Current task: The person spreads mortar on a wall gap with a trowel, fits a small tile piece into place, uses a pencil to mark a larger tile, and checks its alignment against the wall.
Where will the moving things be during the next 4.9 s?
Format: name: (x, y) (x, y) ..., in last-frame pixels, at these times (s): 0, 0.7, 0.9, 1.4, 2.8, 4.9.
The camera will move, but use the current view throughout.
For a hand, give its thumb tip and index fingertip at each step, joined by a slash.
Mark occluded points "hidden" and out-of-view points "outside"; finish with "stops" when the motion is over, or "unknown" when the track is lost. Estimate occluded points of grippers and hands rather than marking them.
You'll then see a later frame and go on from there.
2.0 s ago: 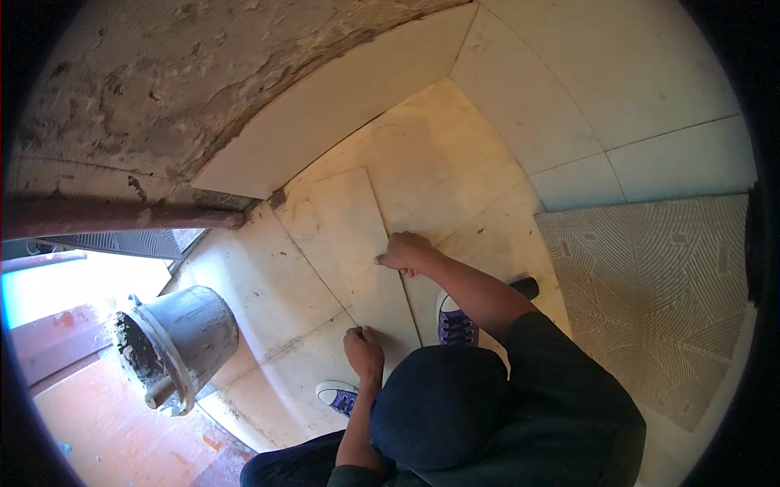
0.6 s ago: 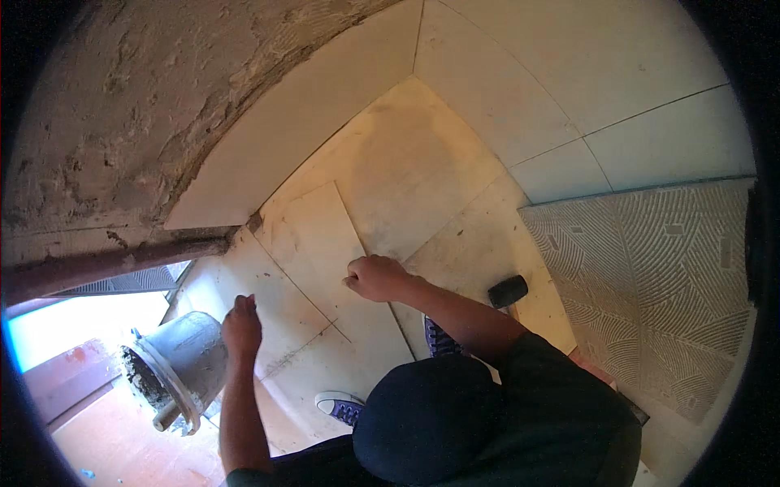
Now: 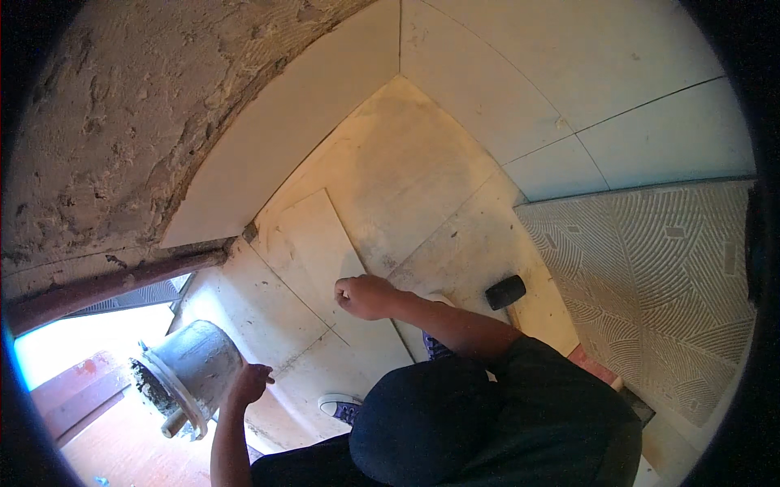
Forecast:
left hand: (263, 376)/(269, 370) (273, 360)/(274, 362) (275, 365)/(271, 363) (273, 357)/(275, 364) (266, 358)/(275, 359) (191, 366)/(186, 357)

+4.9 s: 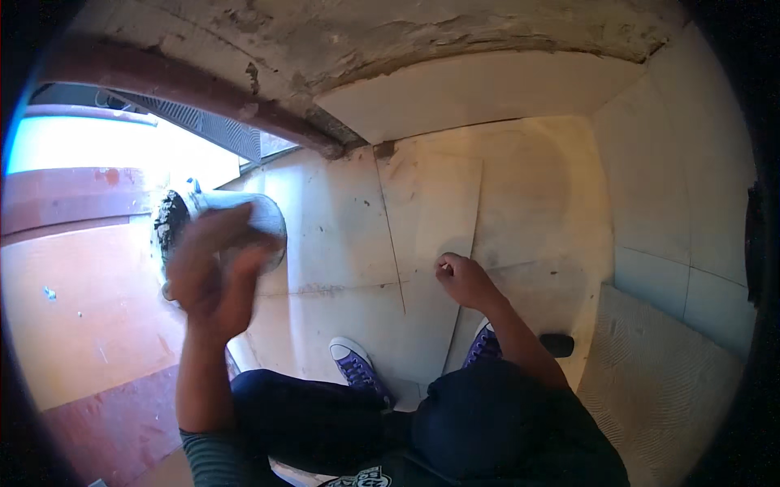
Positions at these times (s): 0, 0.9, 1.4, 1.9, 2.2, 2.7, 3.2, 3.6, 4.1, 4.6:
yellow pencil: hidden hidden hidden (77, 385) (237, 245) (355, 314) (366, 311) (369, 308) (394, 262) (571, 310)
right hand: (433, 272)/(436, 270) (424, 270)/(430, 271) (425, 272)/(429, 272) (426, 272)/(430, 270) (441, 268)/(444, 269) (388, 298)/(379, 271) (394, 312)/(384, 309) (394, 297)/(394, 299) (417, 237)/(417, 241) (596, 252)/(585, 253)

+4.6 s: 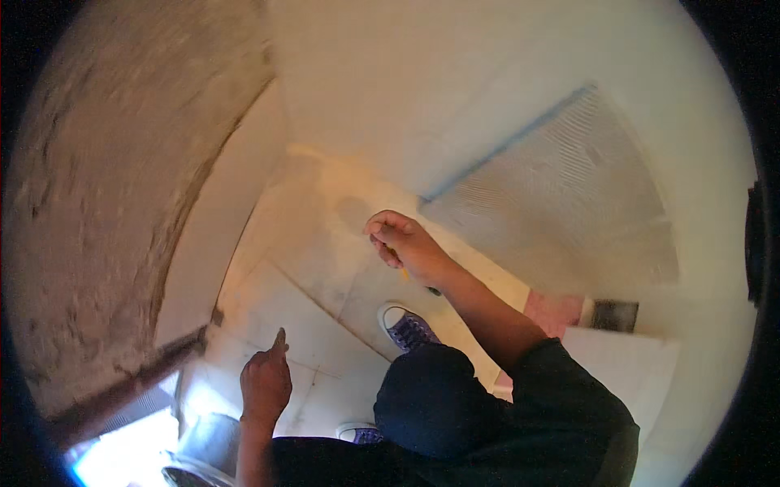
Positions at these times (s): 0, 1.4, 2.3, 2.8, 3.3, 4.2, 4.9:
large beige tile with ribbed back: (569, 207) (554, 222) (581, 259) (600, 265) (637, 298) (561, 341) (581, 401)
left hand: (291, 359)/(289, 348) (372, 315)/(368, 316) (365, 309)/(368, 315) (354, 316)/(354, 308) (590, 314)/(553, 302) (561, 377)/(536, 370) (623, 426)/(586, 423)
right hand: (372, 226)/(369, 234) (660, 269)/(660, 266) (662, 266)/(664, 270) (664, 258)/(665, 263) (638, 347)/(645, 346) (593, 370)/(582, 387) (594, 415)/(583, 433)

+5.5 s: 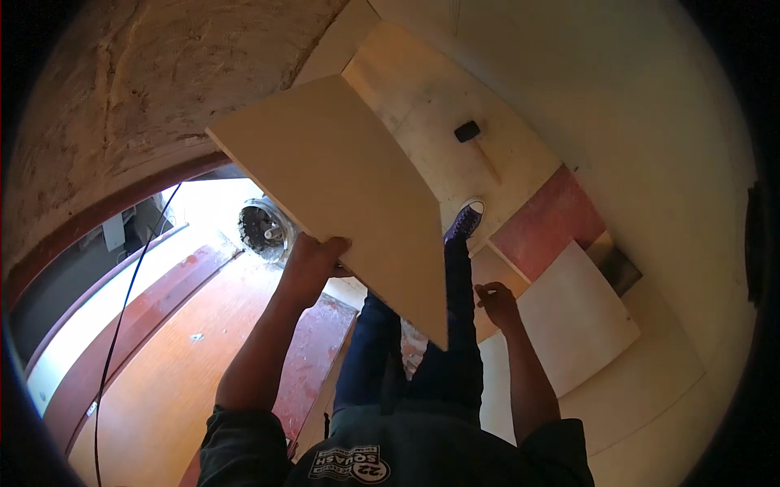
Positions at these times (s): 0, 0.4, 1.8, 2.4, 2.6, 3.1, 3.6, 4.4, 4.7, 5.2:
yellow pencil: hidden hidden hidden hidden hidden (532, 262) (451, 364) hidden hidden (348, 181)
large beige tile with ribbed back: (353, 195) (334, 190) (399, 241) (377, 262) (386, 273) (388, 298) (324, 316) (198, 346) (206, 334) (210, 254)
left hand: (345, 237)/(348, 225) (323, 252)/(325, 251) (347, 311)/(356, 279) (346, 322)/(358, 290) (344, 323)/(362, 293) (336, 337)/(356, 312) (298, 329)/(298, 307) (243, 325)/(234, 299) (247, 370)/(240, 341) (232, 358)/(225, 320)
right hand: (477, 287)/(483, 291) (503, 275)/(505, 275) (487, 255)/(493, 245) (466, 278)/(487, 225) (480, 290)/(490, 251) (465, 359)/(489, 337) (378, 431)/(406, 407) unknown

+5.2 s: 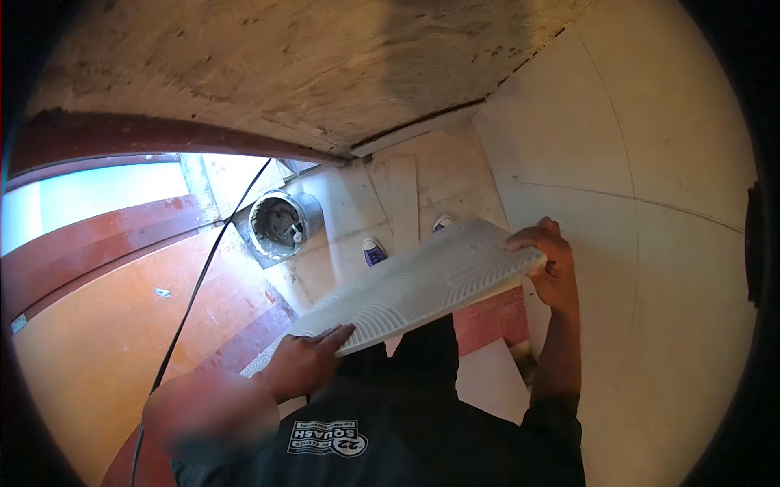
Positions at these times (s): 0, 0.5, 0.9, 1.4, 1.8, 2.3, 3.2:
yellow pencil: (511, 297) (470, 281) (452, 274) (424, 280) (538, 221) (449, 213) (471, 228)
large beige tile with ribbed back: (408, 290) (408, 239) (430, 228) (409, 198) (448, 203) (453, 235) (456, 240)
left hand: (337, 360)/(349, 329) (375, 306)/(373, 284) (356, 336)/(350, 315) (339, 312)/(314, 315) (357, 286)/(340, 281) (370, 304)/(376, 277) (338, 322)/(344, 296)
right hand: (517, 271)/(514, 245) (511, 253)/(513, 243) (451, 237)/(450, 226) (428, 224)/(427, 224) (471, 257)/(480, 230) (429, 273)/(427, 265) (445, 285)/(443, 277)

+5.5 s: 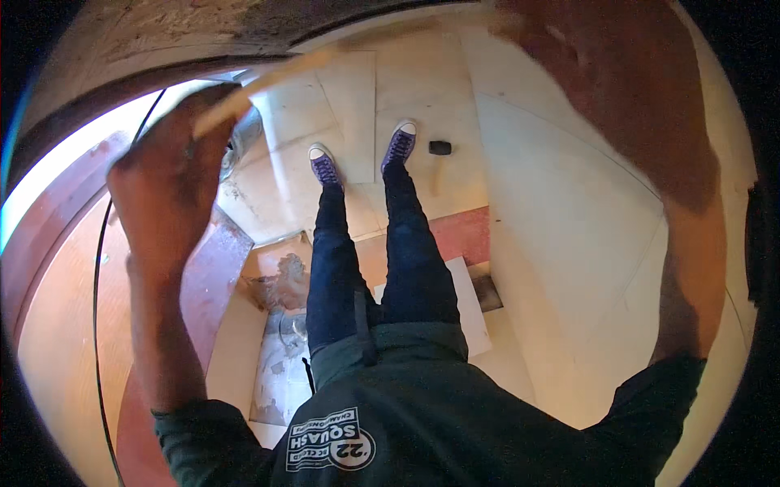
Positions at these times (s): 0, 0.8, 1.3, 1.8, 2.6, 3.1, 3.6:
yellow pencil: hidden (500, 186) (491, 204) (483, 221) (502, 186) (533, 183) (585, 114)
large beige tile with ribbed back: (347, 46) (383, 164) (382, 173) (376, 181) (392, 167) (387, 167) (383, 136)
left hand: (215, 108)/(209, 82) (327, 216)/(338, 198) (343, 226)/(355, 207) (343, 239)/(353, 219) (353, 215)/(365, 194) (345, 211)/(355, 192) (288, 185)/(298, 169)
right hand: (526, 12)/(555, 2) (441, 206)/(441, 193) (441, 216)/(440, 206) (435, 234)/(434, 219) (458, 208)/(455, 187) (492, 188)/(490, 183) (524, 143)/(524, 142)

